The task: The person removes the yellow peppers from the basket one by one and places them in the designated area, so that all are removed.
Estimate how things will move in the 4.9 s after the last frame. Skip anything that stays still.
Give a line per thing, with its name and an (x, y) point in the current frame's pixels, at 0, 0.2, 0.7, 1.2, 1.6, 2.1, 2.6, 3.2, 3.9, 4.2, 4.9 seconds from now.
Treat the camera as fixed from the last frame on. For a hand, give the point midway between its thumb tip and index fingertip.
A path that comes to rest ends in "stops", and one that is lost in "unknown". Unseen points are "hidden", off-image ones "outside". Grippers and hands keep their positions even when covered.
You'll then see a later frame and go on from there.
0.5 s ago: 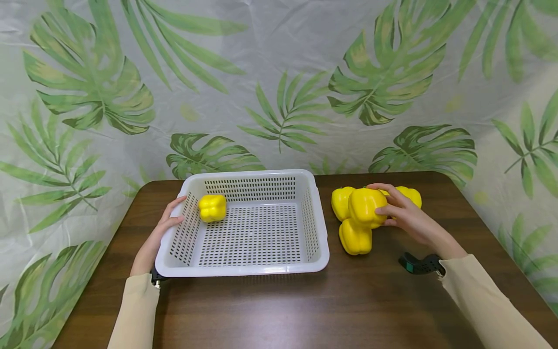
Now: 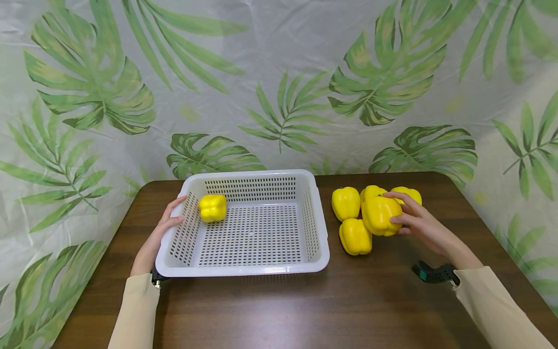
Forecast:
yellow bell pepper: (382, 215) (387, 219) (394, 231) (390, 236) stops
right hand: (388, 205) (393, 209) (399, 220) (394, 228) (392, 227) (396, 221) (399, 211) (375, 203) (338, 196) (320, 193) (286, 192)

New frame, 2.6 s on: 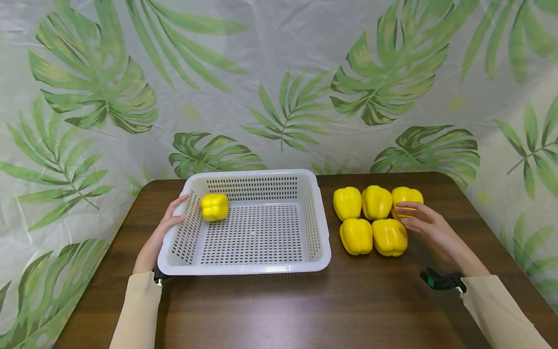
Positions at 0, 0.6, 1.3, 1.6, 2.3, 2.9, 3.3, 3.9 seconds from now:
right hand: (400, 211) (376, 203) (340, 196) (322, 193) (287, 192) (262, 197) (254, 200) (239, 202)

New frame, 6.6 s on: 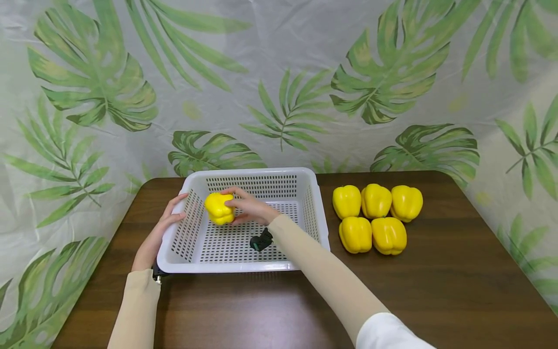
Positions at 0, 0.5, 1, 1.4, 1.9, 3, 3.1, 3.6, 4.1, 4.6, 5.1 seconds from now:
yellow bell pepper: (220, 207) (225, 206) (234, 202) (246, 199) (261, 197) (291, 195) (293, 194) (310, 194) (328, 195) (347, 198) (365, 200)
right hand: (228, 198) (234, 195) (245, 192) (257, 189) (273, 188) (302, 185) (305, 185) (322, 184) (341, 186) (360, 189) (378, 192)

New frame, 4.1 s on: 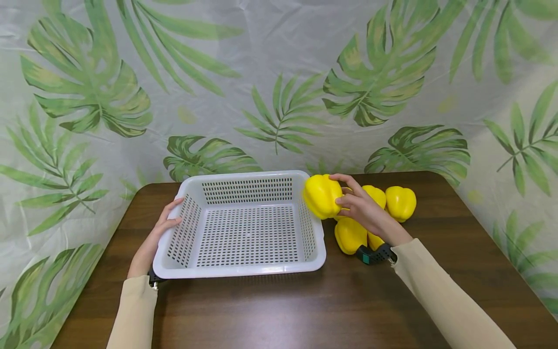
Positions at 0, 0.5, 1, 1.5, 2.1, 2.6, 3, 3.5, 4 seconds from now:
yellow bell pepper: (323, 197) (341, 199) (359, 201) (375, 202) (396, 207) (417, 218) (419, 227) (417, 235) (417, 238)
right hand: (335, 188) (354, 191) (371, 193) (388, 194) (411, 199) (431, 209) (432, 218) (428, 224) (426, 226)

